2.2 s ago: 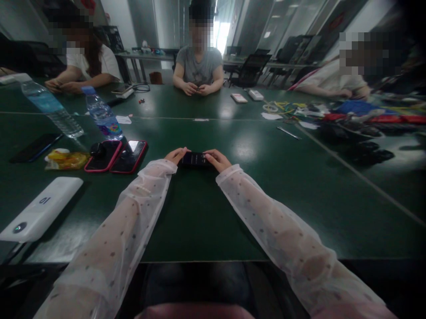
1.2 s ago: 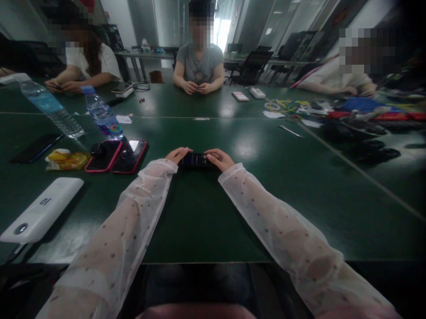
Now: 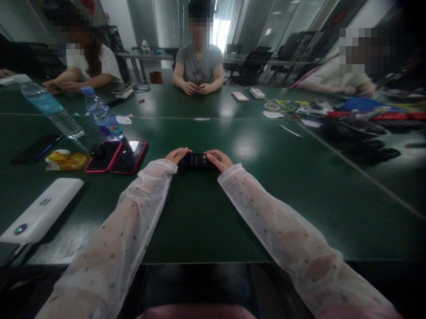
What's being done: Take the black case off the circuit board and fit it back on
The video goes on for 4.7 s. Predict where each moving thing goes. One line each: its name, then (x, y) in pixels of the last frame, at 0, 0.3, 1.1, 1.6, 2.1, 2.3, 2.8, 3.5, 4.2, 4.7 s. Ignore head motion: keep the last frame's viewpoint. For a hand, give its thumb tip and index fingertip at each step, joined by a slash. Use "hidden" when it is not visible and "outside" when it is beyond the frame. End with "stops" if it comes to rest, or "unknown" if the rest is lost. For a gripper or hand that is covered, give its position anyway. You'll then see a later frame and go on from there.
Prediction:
black plastic case: (196, 159) (196, 160) (196, 159) (197, 160) (199, 156) (201, 156) (220, 142) (216, 149) (216, 149) (201, 150)
left hand: (188, 147)/(191, 153) (188, 147)/(191, 153) (187, 147)/(191, 153) (187, 146)/(191, 152) (191, 154)/(189, 153) (191, 167)/(189, 153) stops
right hand: (206, 155)/(205, 155) (206, 155)/(205, 155) (207, 154)/(205, 155) (200, 168)/(200, 150) (202, 165)/(204, 151) (203, 163)/(205, 150) (220, 148)/(227, 141) (216, 155)/(223, 143) (218, 157)/(222, 144) (205, 159)/(209, 143)

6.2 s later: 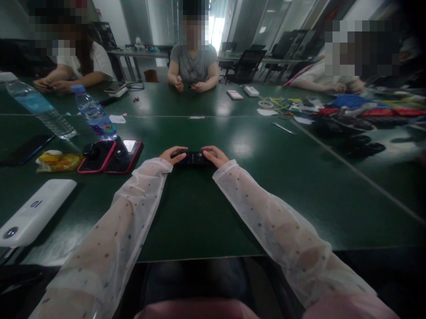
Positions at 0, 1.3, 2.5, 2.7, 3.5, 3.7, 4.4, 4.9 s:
black plastic case: (193, 158) (193, 157) (192, 155) (193, 155) (199, 147) (212, 138) (214, 146) (214, 146)
left hand: (186, 155)/(187, 149) (187, 155)/(187, 147) (184, 144)/(187, 149) (183, 143)/(187, 149) (179, 144)/(186, 148) (181, 148)/(186, 149) (183, 153)/(186, 148) (182, 153)/(186, 148)
right hand: (203, 152)/(202, 150) (205, 152)/(206, 147) (202, 150)/(200, 150) (195, 160)/(196, 149) (200, 156)/(206, 143) (212, 147)/(220, 136) (215, 152)/(221, 140) (214, 150)/(223, 139)

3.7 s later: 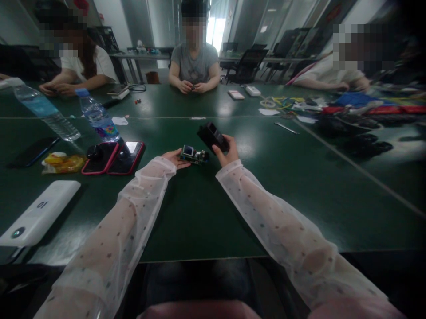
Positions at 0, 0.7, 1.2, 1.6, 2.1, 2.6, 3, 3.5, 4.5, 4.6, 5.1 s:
black plastic case: (213, 138) (215, 146) (215, 147) (216, 146) (218, 140) (197, 149) (195, 158) (194, 155) (196, 155) (197, 155) (204, 146)
right hand: (213, 147)/(222, 136) (216, 152)/(223, 141) (216, 150)/(225, 139) (215, 153)/(224, 139) (217, 148)/(226, 136) (200, 160)/(203, 143) (197, 166)/(199, 151) (203, 153)/(202, 150) (199, 158)/(200, 149) (197, 162)/(200, 148) (207, 153)/(211, 142)

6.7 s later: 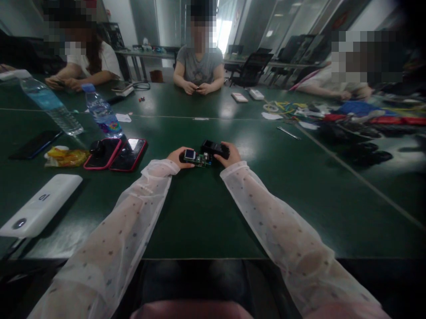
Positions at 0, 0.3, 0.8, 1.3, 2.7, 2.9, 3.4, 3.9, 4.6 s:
black plastic case: (215, 149) (215, 149) (200, 152) (199, 159) stops
left hand: (192, 168)/(193, 152) (192, 167)/(193, 152) (193, 167)/(190, 147) (189, 148)/(191, 148) (195, 153)/(194, 152) stops
right hand: (215, 156)/(220, 144) (216, 156)/(222, 144) (203, 160)/(207, 145) (201, 168)/(202, 153) (203, 163)/(205, 152) (202, 161)/(204, 152) (203, 159)/(205, 152) stops

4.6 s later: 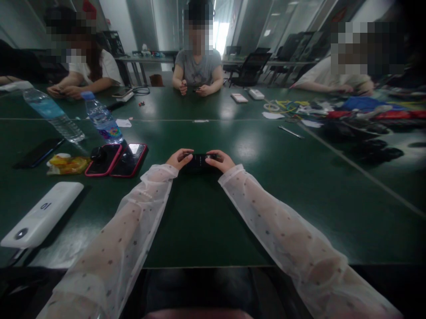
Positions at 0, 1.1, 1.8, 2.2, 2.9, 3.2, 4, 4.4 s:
black plastic case: (199, 161) (199, 159) (200, 160) (206, 150) (217, 150) (217, 150) (209, 148) (199, 160)
left hand: (193, 156)/(193, 151) (192, 170)/(193, 154) (192, 170)/(192, 151) (191, 171)/(191, 151) (191, 171)/(192, 151) (192, 170)/(192, 151) (192, 170)/(191, 151) (194, 164)/(190, 147)
right hand: (205, 161)/(207, 154) (205, 159)/(204, 152) (201, 168)/(203, 154) (209, 158)/(213, 147) (217, 158)/(224, 147) (215, 158)/(223, 146) (211, 156)/(216, 143) (203, 169)/(203, 155)

